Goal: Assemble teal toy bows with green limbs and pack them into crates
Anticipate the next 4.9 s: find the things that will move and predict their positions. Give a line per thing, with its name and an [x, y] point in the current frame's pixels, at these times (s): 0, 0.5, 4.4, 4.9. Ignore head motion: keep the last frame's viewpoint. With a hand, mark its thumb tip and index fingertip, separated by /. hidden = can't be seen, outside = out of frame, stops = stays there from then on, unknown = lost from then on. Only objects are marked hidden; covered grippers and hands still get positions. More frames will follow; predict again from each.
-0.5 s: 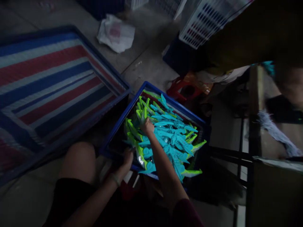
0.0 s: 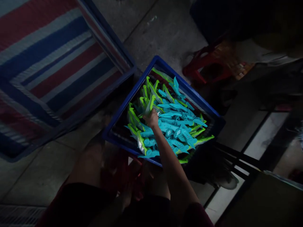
first bunch of teal and green toy bows: [159, 119] [169, 138] [77, 74] hidden
second bunch of teal and green toy bows: hidden hidden [160, 132] [171, 128]
right hand: [143, 115]/[150, 110] [163, 135]/[166, 133] [147, 137]/[148, 136] [159, 127]/[159, 127]

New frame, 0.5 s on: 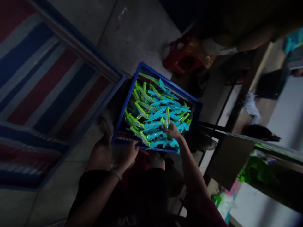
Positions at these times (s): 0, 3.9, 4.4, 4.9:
first bunch of teal and green toy bows: [166, 129] [81, 101] hidden hidden
second bunch of teal and green toy bows: hidden [158, 127] [166, 121] [168, 121]
left hand: [140, 146]/[139, 143] [116, 117]/[115, 109] [156, 112]/[152, 104] [161, 118]/[158, 112]
right hand: [162, 130]/[164, 127] [150, 134]/[149, 133] [156, 122]/[155, 122] [161, 122]/[156, 119]

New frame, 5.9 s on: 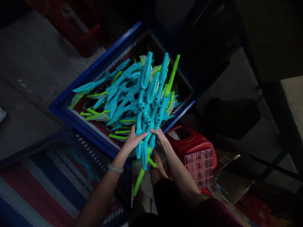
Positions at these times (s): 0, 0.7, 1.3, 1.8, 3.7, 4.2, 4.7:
second bunch of teal and green toy bows: [151, 113] [164, 116] [160, 115] [148, 112] [59, 189] hidden hidden
third bunch of teal and green toy bows: hidden hidden hidden hidden [139, 128] [149, 111] [146, 107]
left hand: [146, 132]/[140, 123] [149, 126]/[148, 124] [134, 120]/[132, 119] [142, 117]/[139, 113] [103, 185]/[106, 177] [138, 111]/[131, 101] [133, 101]/[130, 97]
right hand: [150, 129]/[149, 125] [149, 126]/[149, 120] [151, 125]/[151, 122] [146, 115]/[146, 114] [136, 148]/[137, 144] [148, 122]/[151, 123] [146, 114]/[143, 115]

